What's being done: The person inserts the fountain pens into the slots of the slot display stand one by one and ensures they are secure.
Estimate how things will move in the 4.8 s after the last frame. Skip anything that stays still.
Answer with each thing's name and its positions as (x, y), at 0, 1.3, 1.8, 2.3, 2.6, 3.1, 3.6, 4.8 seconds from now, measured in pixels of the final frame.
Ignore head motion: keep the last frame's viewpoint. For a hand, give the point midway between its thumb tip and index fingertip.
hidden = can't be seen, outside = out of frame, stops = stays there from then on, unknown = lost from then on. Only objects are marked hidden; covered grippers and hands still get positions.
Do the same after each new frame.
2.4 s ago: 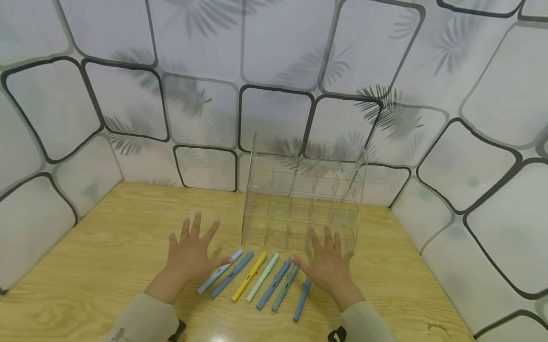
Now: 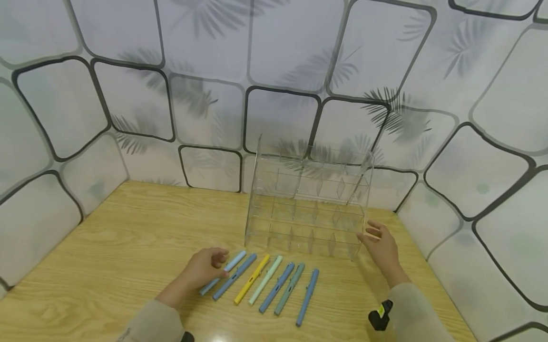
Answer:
light blue fountain pen: (223, 273) (217, 264) (223, 255) (243, 235) (257, 214) (273, 178) (285, 162) (299, 173)
left hand: (229, 264) (224, 260) (232, 248) (245, 224) (257, 205) (268, 174) (281, 159) (295, 168)

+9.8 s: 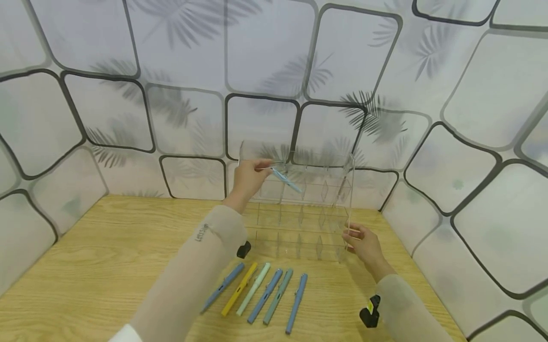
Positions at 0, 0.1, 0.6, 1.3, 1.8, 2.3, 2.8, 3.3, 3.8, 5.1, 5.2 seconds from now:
blue fountain pen: (222, 288) (222, 288) (222, 288) (222, 288) (222, 288) (220, 294) (219, 290) (214, 285) (218, 290) (225, 214) (225, 207)
left hand: (272, 165) (271, 164) (257, 175) (231, 229) (229, 263) (232, 274) (228, 276) (226, 270) (230, 274) (225, 203) (224, 196)

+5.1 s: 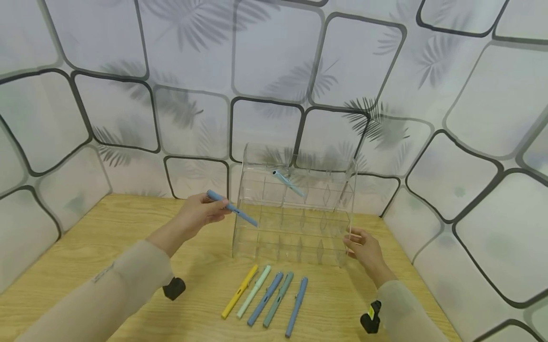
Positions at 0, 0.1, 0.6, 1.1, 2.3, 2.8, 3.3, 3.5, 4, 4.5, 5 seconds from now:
blue fountain pen: (233, 208) (233, 201) (239, 175) (249, 170) (265, 180) stops
left hand: (228, 203) (228, 196) (234, 170) (245, 165) (263, 176) (259, 172) (254, 168) stops

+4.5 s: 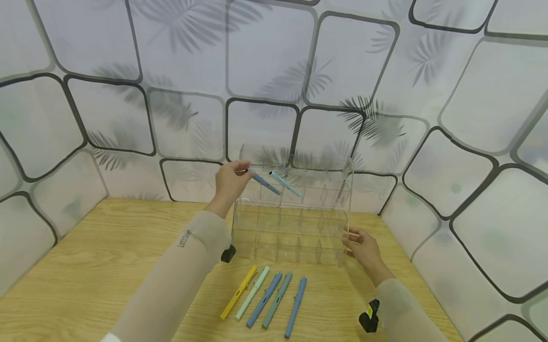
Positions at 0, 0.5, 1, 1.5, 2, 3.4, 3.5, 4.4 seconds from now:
left hand: (252, 167) (250, 170) (251, 170) (251, 170) (248, 168) (219, 232) (220, 239) (244, 273)

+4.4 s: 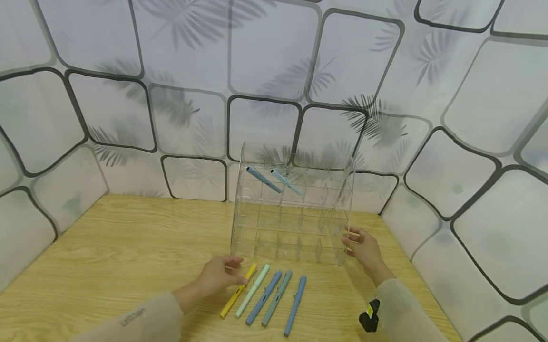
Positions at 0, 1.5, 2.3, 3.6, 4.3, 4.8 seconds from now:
yellow fountain pen: (239, 290) (234, 279) (239, 278) (224, 190) (225, 169) (238, 171)
left hand: (245, 271) (242, 267) (243, 262) (214, 184) (217, 165) (231, 166)

